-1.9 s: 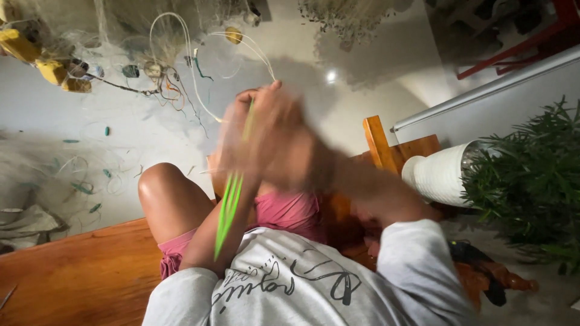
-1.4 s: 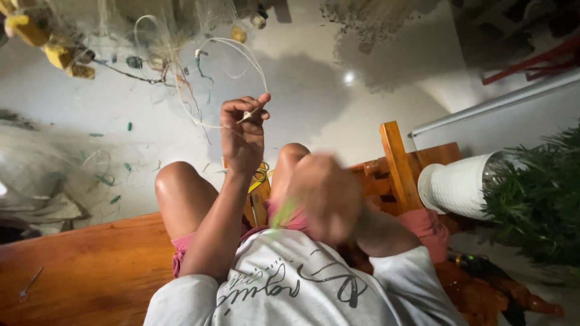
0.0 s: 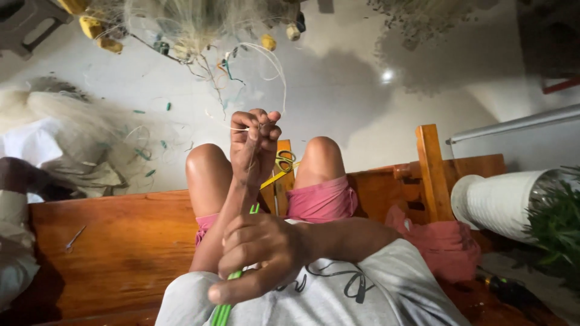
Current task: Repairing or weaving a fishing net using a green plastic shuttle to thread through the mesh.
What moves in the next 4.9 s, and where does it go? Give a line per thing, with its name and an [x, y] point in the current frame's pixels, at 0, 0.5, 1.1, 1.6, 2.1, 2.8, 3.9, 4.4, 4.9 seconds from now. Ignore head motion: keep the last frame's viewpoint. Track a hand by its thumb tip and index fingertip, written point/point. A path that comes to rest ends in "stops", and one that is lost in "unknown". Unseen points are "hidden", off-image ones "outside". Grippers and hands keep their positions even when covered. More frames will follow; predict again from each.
green plastic netting shuttle: [236, 272] [223, 266] [232, 238] [206, 279] [296, 77] [257, 85] [340, 167] [343, 86] [357, 84]
white fishing net line: [249, 129] [246, 127] [238, 127] [238, 133] [225, 109] [247, 91] [280, 104] [287, 104] [300, 91]
left hand: [255, 131]/[253, 128] [251, 128]/[245, 127] [242, 127]/[235, 120] [250, 125]/[243, 118] [230, 106]/[236, 106] [266, 89]/[269, 95] [292, 103]/[293, 100] [298, 102]/[293, 96] [292, 96]/[289, 88]
right hand: [227, 287]/[212, 295] [231, 265]/[219, 259] [238, 240]/[224, 237] [215, 277]/[198, 276] [275, 94]/[260, 87] [264, 96]/[254, 65] [346, 173]/[340, 165] [328, 80]/[314, 76] [340, 74]/[333, 70]

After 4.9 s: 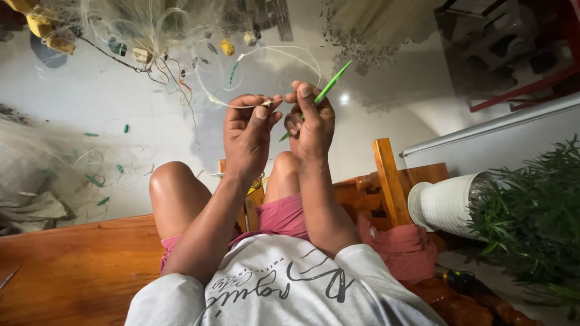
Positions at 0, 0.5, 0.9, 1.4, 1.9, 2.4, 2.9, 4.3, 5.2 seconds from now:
green plastic netting shuttle: [318, 98] [312, 100] [299, 108] [309, 110] [312, 112] [332, 95] [330, 98] [321, 111] [316, 108]
white fishing net line: [267, 104] [261, 102] [253, 116] [283, 117] [270, 110] [269, 98] [268, 105] [263, 112] [265, 97]
left hand: [260, 109]/[257, 101] [254, 104]/[250, 94] [249, 119]/[240, 107] [276, 125]/[265, 110] [253, 106]/[255, 97] [235, 96]/[231, 92] [213, 83]/[219, 86] [197, 96]/[213, 102] [205, 104]/[221, 78]
right hand: [303, 89]/[296, 85] [297, 89]/[289, 87] [283, 97]/[277, 97] [295, 99]/[289, 100] [299, 101]/[292, 99] [321, 83]/[314, 81] [316, 86]/[310, 83] [304, 96]/[301, 92] [301, 93]/[296, 90]

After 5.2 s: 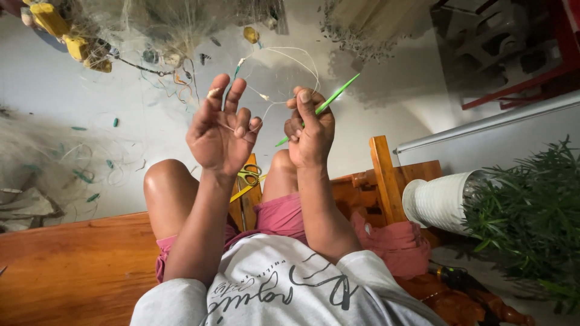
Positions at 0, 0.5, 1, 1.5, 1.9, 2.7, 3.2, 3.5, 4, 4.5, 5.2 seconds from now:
green plastic netting shuttle: [319, 110] [318, 108] [307, 105] [300, 108] [308, 102] [273, 112] [193, 248] [206, 252] [309, 257] [325, 49] [238, 202]
white fishing net line: [266, 99] [270, 98] [256, 100] [251, 105] [252, 116] [241, 103] [268, 113] [273, 118] [251, 107] [250, 113] [274, 116]
left hand: [204, 105]/[222, 78] [250, 101]/[246, 77] [232, 100]/[238, 93] [229, 100]/[235, 96] [231, 114]/[237, 110] [245, 112]/[249, 112] [258, 113]/[258, 99] [272, 128]/[259, 105] [260, 110]/[250, 109] [268, 114]/[264, 120] [295, 117]/[280, 115]
right hand: [303, 95]/[298, 91] [300, 92]/[299, 89] [285, 93]/[285, 91] [279, 94]/[277, 96] [319, 100]/[289, 97] [250, 135]/[244, 121] [193, 256]/[166, 260] [188, 283]/[172, 290] [281, 247]/[271, 228] [285, 69]/[276, 66] [238, 210]/[227, 206]

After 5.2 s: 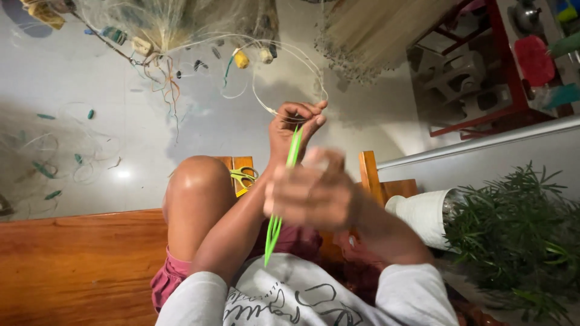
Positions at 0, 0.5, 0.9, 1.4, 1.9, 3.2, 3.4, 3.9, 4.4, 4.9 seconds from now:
green plastic netting shuttle: [283, 195] [359, 220] [425, 198] [422, 186] [356, 136] [282, 246] [281, 251] [294, 251] [287, 252] [284, 262]
white fishing net line: [304, 118] [304, 117] [325, 119] [325, 120] [313, 123] [294, 125] [295, 131] [307, 139] [317, 136] [292, 142]
left hand: [325, 120]/[309, 118] [325, 115]/[314, 114] [352, 114]/[339, 112] [358, 120]/[344, 114] [301, 137]/[300, 119] [279, 122]/[280, 122] [281, 126]/[281, 128] [297, 139]/[294, 138] [305, 141]/[302, 141] [279, 142]/[279, 133]
right hand: [283, 203]/[269, 198] [341, 232]/[349, 234] [429, 205]/[422, 187] [425, 191]/[420, 177] [351, 132]/[350, 121] [264, 266]/[267, 269] [272, 257]/[270, 260] [294, 250]/[285, 249] [284, 285]/[263, 283] [274, 267]/[265, 265]

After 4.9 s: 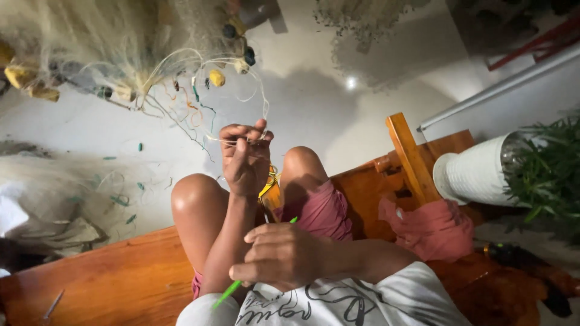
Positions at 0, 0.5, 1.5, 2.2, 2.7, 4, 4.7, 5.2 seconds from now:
green plastic netting shuttle: [254, 264] [296, 159] [265, 87] [326, 158] [297, 193] [211, 272] [319, 64] [271, 65]
white fishing net line: [257, 139] [232, 123] [235, 122] [253, 113] [260, 124] [245, 127] [239, 120] [237, 115]
left hand: [244, 143]/[241, 134] [209, 121]/[213, 124] [204, 114]/[217, 118] [235, 109]/[248, 112] [270, 132]/[266, 121] [257, 136]/[244, 119] [260, 113]/[255, 114] [254, 111]/[242, 113]
right hand: [243, 271]/[233, 271] [268, 161]/[279, 160] [238, 101]/[235, 94] [290, 190]/[304, 163] [296, 194]/[293, 198] [206, 269]/[189, 275] [284, 78]/[271, 65] [238, 92]/[229, 74]

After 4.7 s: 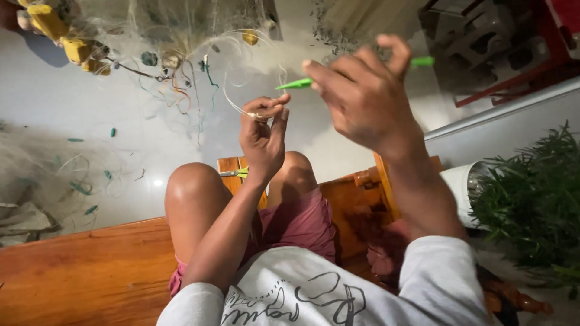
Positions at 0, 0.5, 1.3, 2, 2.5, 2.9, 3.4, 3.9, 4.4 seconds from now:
green plastic netting shuttle: [353, 74] [307, 67] [286, 178] [277, 126] [252, 237] [274, 232] [342, 214] [366, 128] [384, 95]
white fishing net line: [261, 116] [255, 112] [245, 124] [246, 121] [262, 131] [261, 137] [292, 148] [290, 128] [296, 118]
left hand: [282, 112]/[279, 112] [272, 109]/[261, 110] [229, 130]/[241, 122] [249, 119]/[250, 117] [251, 127]/[250, 122] [258, 135]/[256, 132] [319, 148]/[311, 134] [304, 113]/[307, 112] [301, 104]/[304, 103]
right hand: [317, 82]/[308, 68] [270, 88]/[264, 70] [282, 178]/[276, 175] [261, 140]/[256, 122] [251, 246]/[236, 254] [285, 242]/[262, 228] [335, 220]/[326, 206] [362, 124]/[361, 119] [356, 99]/[363, 86]

